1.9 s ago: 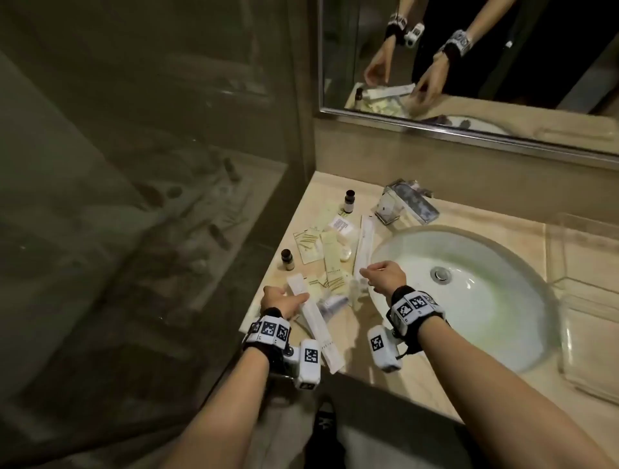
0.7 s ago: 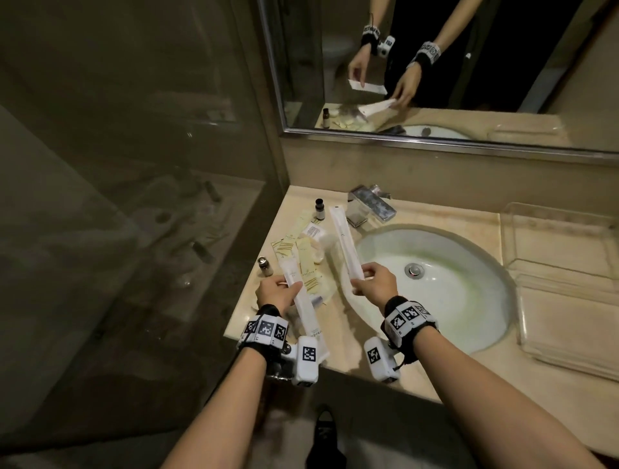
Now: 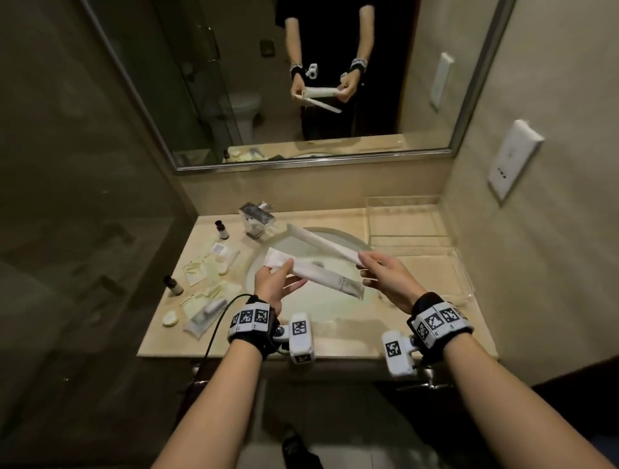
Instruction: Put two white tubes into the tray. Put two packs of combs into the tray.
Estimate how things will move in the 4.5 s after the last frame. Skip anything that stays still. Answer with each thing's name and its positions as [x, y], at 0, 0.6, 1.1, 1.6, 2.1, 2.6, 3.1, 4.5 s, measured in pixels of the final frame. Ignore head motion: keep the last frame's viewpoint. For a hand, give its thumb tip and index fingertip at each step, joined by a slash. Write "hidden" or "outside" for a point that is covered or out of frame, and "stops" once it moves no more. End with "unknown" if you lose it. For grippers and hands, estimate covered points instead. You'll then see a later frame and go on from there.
white wrapped tube: [314, 274] [360, 268] [360, 271] [362, 265] [375, 262] [397, 282] [406, 303] [427, 298]
white wrapped tube: [326, 245] [401, 247] [418, 275] [419, 275] [415, 279] [415, 279] hidden hidden
left hand: [293, 263]/[293, 265] [345, 243]/[344, 243] [354, 245]/[353, 246] [355, 240]/[354, 241] [367, 233]/[365, 236] [391, 255]/[386, 254] [394, 280]/[397, 273] [296, 266]/[299, 264]
right hand: [360, 255]/[353, 259] [429, 255]/[429, 256] [441, 273]/[442, 280] [419, 277]/[414, 273] [442, 252]/[433, 250] [418, 264]/[415, 262] [426, 279]/[425, 275] [322, 243]/[320, 245]

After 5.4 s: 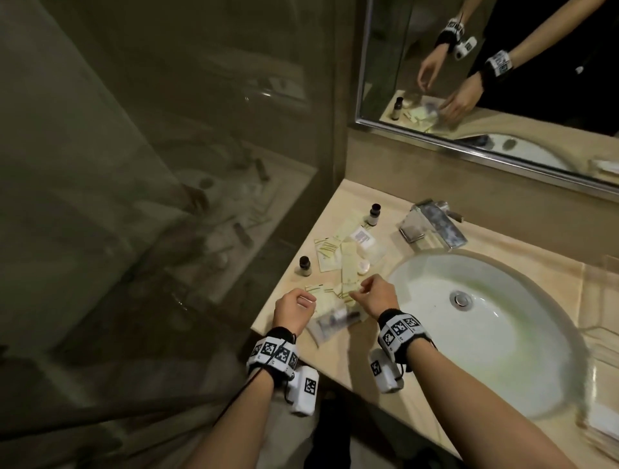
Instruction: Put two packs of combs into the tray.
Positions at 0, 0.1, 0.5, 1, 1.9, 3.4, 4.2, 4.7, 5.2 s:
pale yellow comb pack: [349, 268] [349, 268] [347, 268] [368, 256] [372, 243] outside outside outside hidden
pale yellow comb pack: [349, 226] [349, 226] [349, 226] [349, 226] [338, 212] [606, 309] [613, 320] outside outside
left hand: [310, 305]/[314, 303] [309, 300]/[313, 299] [320, 280]/[320, 280] [341, 244]/[339, 239] [333, 227]/[326, 225] outside/[615, 328] outside outside outside
right hand: [349, 293]/[362, 288] [345, 291]/[361, 286] [348, 284]/[353, 286] [374, 265]/[376, 268] [380, 255]/[382, 255] outside outside outside outside

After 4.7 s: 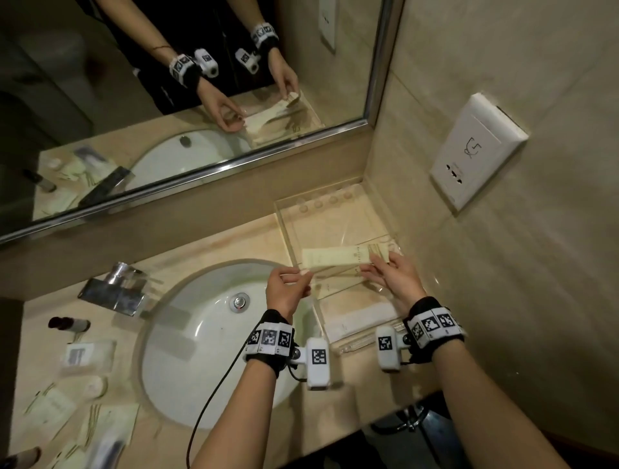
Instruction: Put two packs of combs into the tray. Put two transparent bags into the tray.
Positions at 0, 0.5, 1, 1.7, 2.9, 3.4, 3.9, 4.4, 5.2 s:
pale yellow comb pack: [346, 255] [349, 279] [347, 277] stops
transparent bag with razor: [106, 455] [106, 455] [106, 455] [106, 455] [106, 455] [106, 464] [121, 445] [101, 448] [135, 398]
small transparent bag with white contents: [87, 356] [87, 356] [87, 356] [87, 356] [87, 356] [87, 356] [87, 356] [82, 358] [150, 342]
left hand: [311, 273]/[298, 272] [324, 292]/[330, 286] [329, 299]/[332, 291] [331, 298]/[332, 295] [97, 468]/[102, 466] outside outside outside [114, 422]/[110, 408]
right hand: [370, 258]/[373, 258] [367, 272]/[379, 267] [372, 276]/[381, 269] [367, 279]/[379, 272] [143, 395]/[148, 392] [83, 416]/[94, 408] [88, 369]/[115, 348] [97, 361]/[94, 367] [150, 332]/[150, 332]

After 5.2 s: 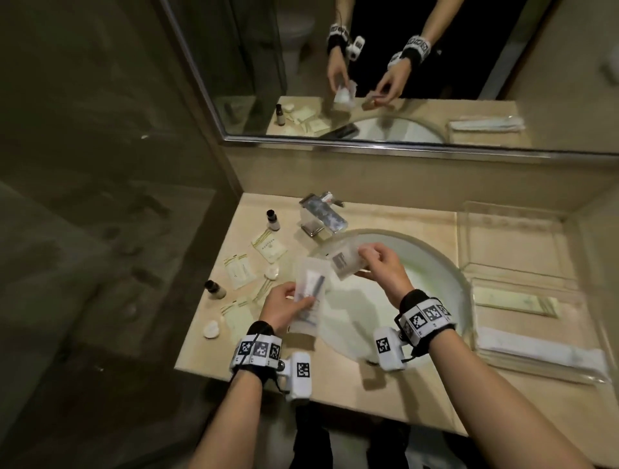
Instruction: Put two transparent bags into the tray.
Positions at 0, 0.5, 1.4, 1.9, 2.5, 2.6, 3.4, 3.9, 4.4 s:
transparent bag with razor: [309, 295] [434, 298] [507, 305] [524, 320] [521, 322] [520, 323] hidden hidden [503, 321]
small transparent bag with white contents: [348, 259] [478, 285] [559, 341] [560, 362] [558, 344] [558, 341] [555, 316] [547, 314] [542, 321]
left hand: [315, 298]/[309, 288] [446, 300]/[435, 290] [520, 300]/[512, 289] [492, 293]/[495, 288] [497, 315]/[511, 311] [496, 315]/[508, 313] [557, 327]/[555, 320] [538, 312]/[536, 308] [520, 317]/[543, 314]
right hand: [362, 250]/[357, 251] [516, 277]/[505, 279] [548, 289]/[534, 295] [567, 321]/[570, 326] [561, 329]/[572, 333] [559, 330]/[565, 336] [598, 284]/[572, 292] [579, 314]/[579, 311] [570, 320]/[584, 308]

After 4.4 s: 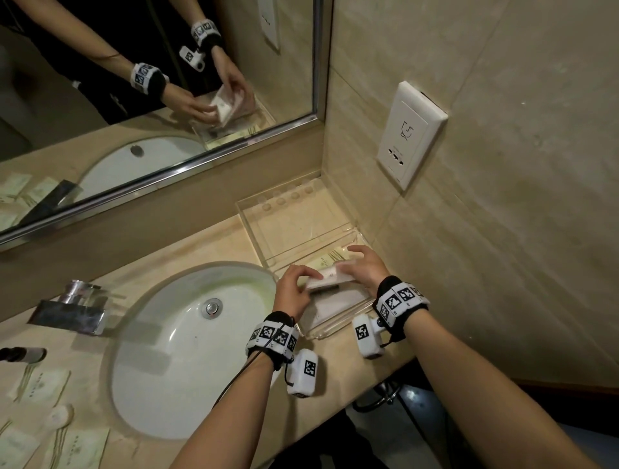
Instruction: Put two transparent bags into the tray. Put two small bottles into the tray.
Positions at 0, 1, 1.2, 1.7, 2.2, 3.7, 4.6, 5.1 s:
small bottle with black cap: outside outside outside outside outside outside [281, 284] [304, 286]
small bottle with black cap: [23, 355] [23, 355] [23, 355] [23, 355] [23, 355] outside [347, 259] [363, 258]
left hand: [307, 293]/[318, 280] [314, 295]/[319, 277] [313, 295]/[318, 279] [271, 302]/[274, 296] [115, 437]/[117, 426] outside [284, 273]/[279, 274] [313, 271]/[306, 274]
right hand: [340, 268]/[347, 250] [337, 283]/[349, 257] [337, 284]/[351, 256] [315, 269]/[320, 259] [153, 368]/[149, 366] outside [342, 262]/[348, 249] [360, 261]/[367, 256]

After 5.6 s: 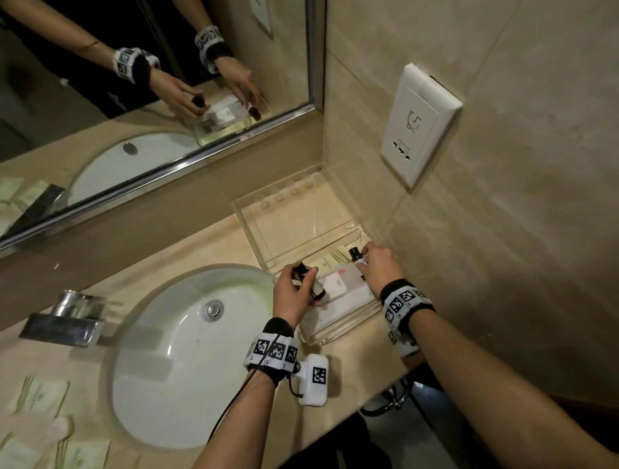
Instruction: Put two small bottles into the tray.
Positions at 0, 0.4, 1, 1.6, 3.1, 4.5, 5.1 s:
small bottle with black cap: [309, 281] [337, 262] [368, 261] [361, 261] stops
small bottle with black cap: [360, 260] [364, 257] [372, 252] stops
left hand: [319, 266]/[311, 268] [339, 250]/[329, 251] [347, 269]/[357, 263] [348, 286]/[368, 256] [327, 292]/[336, 268] [339, 283]/[350, 260] [355, 271]/[366, 256]
right hand: [360, 262]/[364, 254] [346, 252]/[344, 250] [371, 261]/[381, 250] [369, 261]/[379, 250] [357, 270]/[370, 261] [357, 270]/[377, 252] [380, 279]/[379, 266]

